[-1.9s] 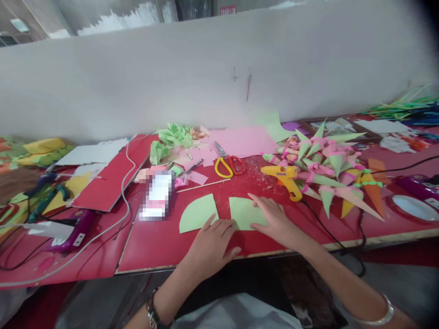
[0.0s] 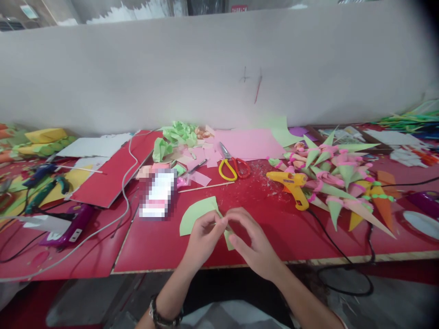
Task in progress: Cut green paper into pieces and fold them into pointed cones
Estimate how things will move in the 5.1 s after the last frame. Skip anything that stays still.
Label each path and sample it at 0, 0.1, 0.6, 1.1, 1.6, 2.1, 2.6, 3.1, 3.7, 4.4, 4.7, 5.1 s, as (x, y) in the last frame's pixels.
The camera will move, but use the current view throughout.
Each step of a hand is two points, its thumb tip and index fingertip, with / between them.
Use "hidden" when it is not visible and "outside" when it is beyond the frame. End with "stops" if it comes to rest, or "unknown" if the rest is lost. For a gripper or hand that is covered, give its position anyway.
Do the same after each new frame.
light green paper sector (cone piece): (228, 236) (228, 237) (238, 222) (241, 228) (241, 228) (241, 224) (241, 228) (240, 228) (238, 227) (241, 217) (247, 216) (267, 207)
light green paper sector: hidden hidden (221, 226) (220, 223) (214, 235) (213, 236) (220, 233) (215, 242) (213, 242) (211, 234) (211, 232) (197, 230)
left hand: (226, 217)/(221, 233) (222, 215)/(218, 233) (221, 233)/(215, 255) (209, 214)/(214, 195) (210, 201)/(213, 209) (186, 193)/(186, 178) (210, 212)/(215, 207) (221, 205)/(220, 219) (215, 204)/(206, 222) (207, 207)/(207, 206) (203, 223)/(198, 231) (184, 220)/(182, 225)
right hand: (229, 234)/(224, 222) (229, 233)/(223, 222) (237, 211)/(234, 213) (240, 214)/(236, 219) (244, 212)/(238, 217) (243, 211)/(239, 216) (240, 213)/(236, 218) (243, 211)/(237, 216) (243, 210)/(240, 218) (251, 204)/(246, 208) (256, 203)/(253, 205) (282, 197)/(278, 201)

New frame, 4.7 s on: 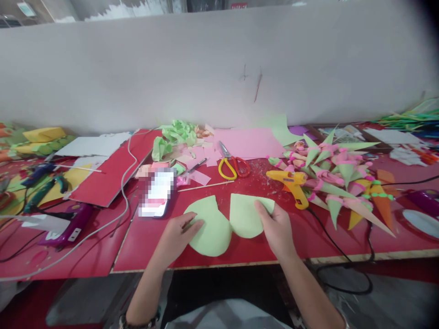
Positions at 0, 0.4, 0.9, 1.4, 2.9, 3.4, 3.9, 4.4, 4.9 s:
light green paper sector (cone piece): (247, 215) (267, 206) (237, 214) (240, 239) (236, 220) (235, 225) (235, 221) stops
light green paper sector: (211, 231) (197, 230) (197, 217) (186, 214) stops
left hand: (203, 222)/(198, 230) (183, 220)/(182, 224) (196, 223)/(192, 202) (222, 233)/(234, 227) (228, 235)/(230, 237) (226, 239)/(231, 237) (231, 237)/(232, 236) stops
right hand: (256, 202)/(252, 204) (282, 196)/(278, 199) (253, 208)/(249, 198) (249, 220)/(237, 207) (245, 236)/(229, 231) (253, 238)/(236, 229) (253, 239)/(249, 241) (256, 236)/(256, 241) (254, 235)/(250, 235)

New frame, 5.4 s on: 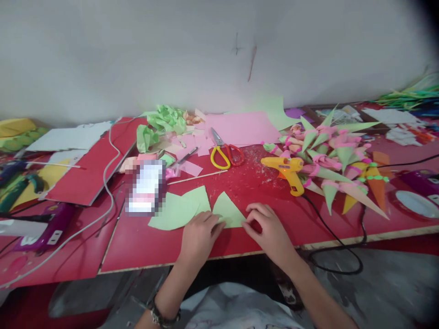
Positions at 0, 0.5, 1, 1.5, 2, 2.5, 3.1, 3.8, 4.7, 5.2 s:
left hand: (222, 222)/(217, 230) (222, 222)/(216, 231) (218, 220)/(212, 231) (221, 221)/(210, 224) (217, 220)/(211, 226) (217, 219)/(212, 222) (212, 245)/(217, 230) (222, 235)/(220, 211) (223, 226)/(218, 234) (219, 226)/(213, 232)
right hand: (246, 221)/(250, 228) (254, 221)/(249, 219) (244, 221)/(248, 227) (244, 221)/(247, 227) (249, 221)/(249, 226) (248, 235)/(230, 226) (249, 239)/(234, 226) (240, 231)/(237, 228) (242, 225)/(245, 233) (238, 226)/(248, 231)

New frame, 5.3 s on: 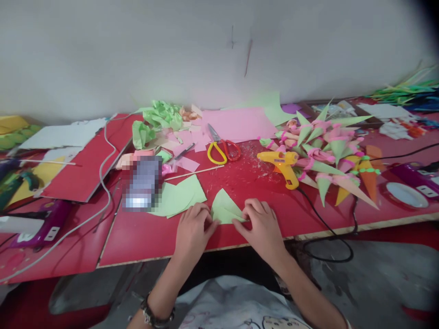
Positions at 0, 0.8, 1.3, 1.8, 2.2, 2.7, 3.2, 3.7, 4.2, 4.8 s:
light green paper sector (cone piece): (224, 208) (222, 211) (223, 210) (227, 207) (226, 209) (240, 215) (237, 229) (232, 222) stops
left hand: (215, 219)/(209, 226) (203, 218)/(210, 206) (168, 186)/(158, 166) (232, 260)/(232, 225) (223, 251)/(219, 218) (230, 254)/(223, 215) (230, 248)/(230, 227) (223, 235)/(223, 233) (217, 229)/(209, 238) (212, 229)/(221, 219)
right hand: (236, 218)/(246, 222) (251, 236)/(228, 224) (241, 241)/(227, 223) (235, 246)/(228, 225) (239, 245)/(227, 225) (239, 244)/(229, 227) (241, 245)/(233, 225) (238, 230)/(240, 233) (235, 220)/(243, 224) (234, 217)/(242, 218)

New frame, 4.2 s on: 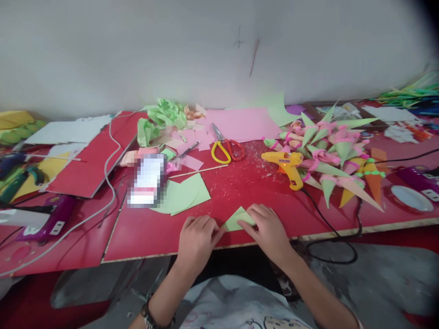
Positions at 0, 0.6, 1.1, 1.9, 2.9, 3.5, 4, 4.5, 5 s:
light green paper sector (cone piece): (237, 219) (236, 219) (238, 217) (238, 218) (239, 217) (233, 216) (237, 212) (236, 208) (240, 209)
yellow hot glue gun: (286, 164) (286, 164) (286, 164) (286, 164) (286, 164) (286, 164) (287, 161) (300, 153) (275, 199)
left hand: (221, 227)/(213, 236) (216, 227)/(225, 218) (216, 234)/(230, 230) (208, 238)/(223, 230) (201, 239)/(219, 232) (230, 244)/(236, 211) (241, 254)/(239, 216) (238, 242)/(236, 208) (238, 243)/(241, 209)
right hand: (239, 219)/(247, 223) (238, 216)/(246, 218) (238, 214)/(245, 216) (241, 244)/(231, 230) (248, 222)/(243, 195) (248, 209)/(243, 214) (290, 174)/(299, 161) (302, 167)/(302, 163) (280, 212)/(283, 200)

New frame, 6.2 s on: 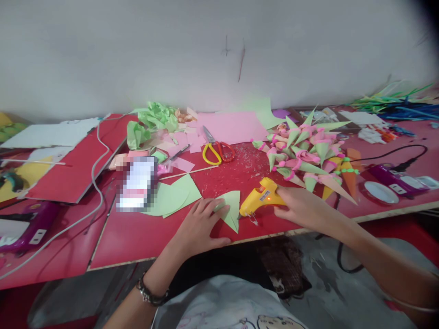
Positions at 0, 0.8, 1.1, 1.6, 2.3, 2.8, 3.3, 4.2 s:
light green paper sector (cone piece): (230, 208) (231, 209) (231, 209) (229, 208) (230, 207) (228, 205) (227, 199) (224, 203)
yellow hot glue gun: (263, 196) (264, 182) (264, 180) (278, 169) (283, 171) stops
left hand: (230, 241)/(230, 208) (230, 241)/(230, 208) (230, 241)/(230, 207) (225, 220)/(219, 196) (220, 211)/(215, 200) (214, 203)/(215, 198) (212, 189)/(208, 179) (213, 189)/(218, 182)
right hand: (276, 206)/(275, 202) (276, 192)/(275, 191) (276, 189)/(275, 188) (277, 182)/(284, 179) (282, 184)/(285, 173) (295, 199)/(295, 188) (232, 204)/(223, 196) (224, 204)/(220, 199)

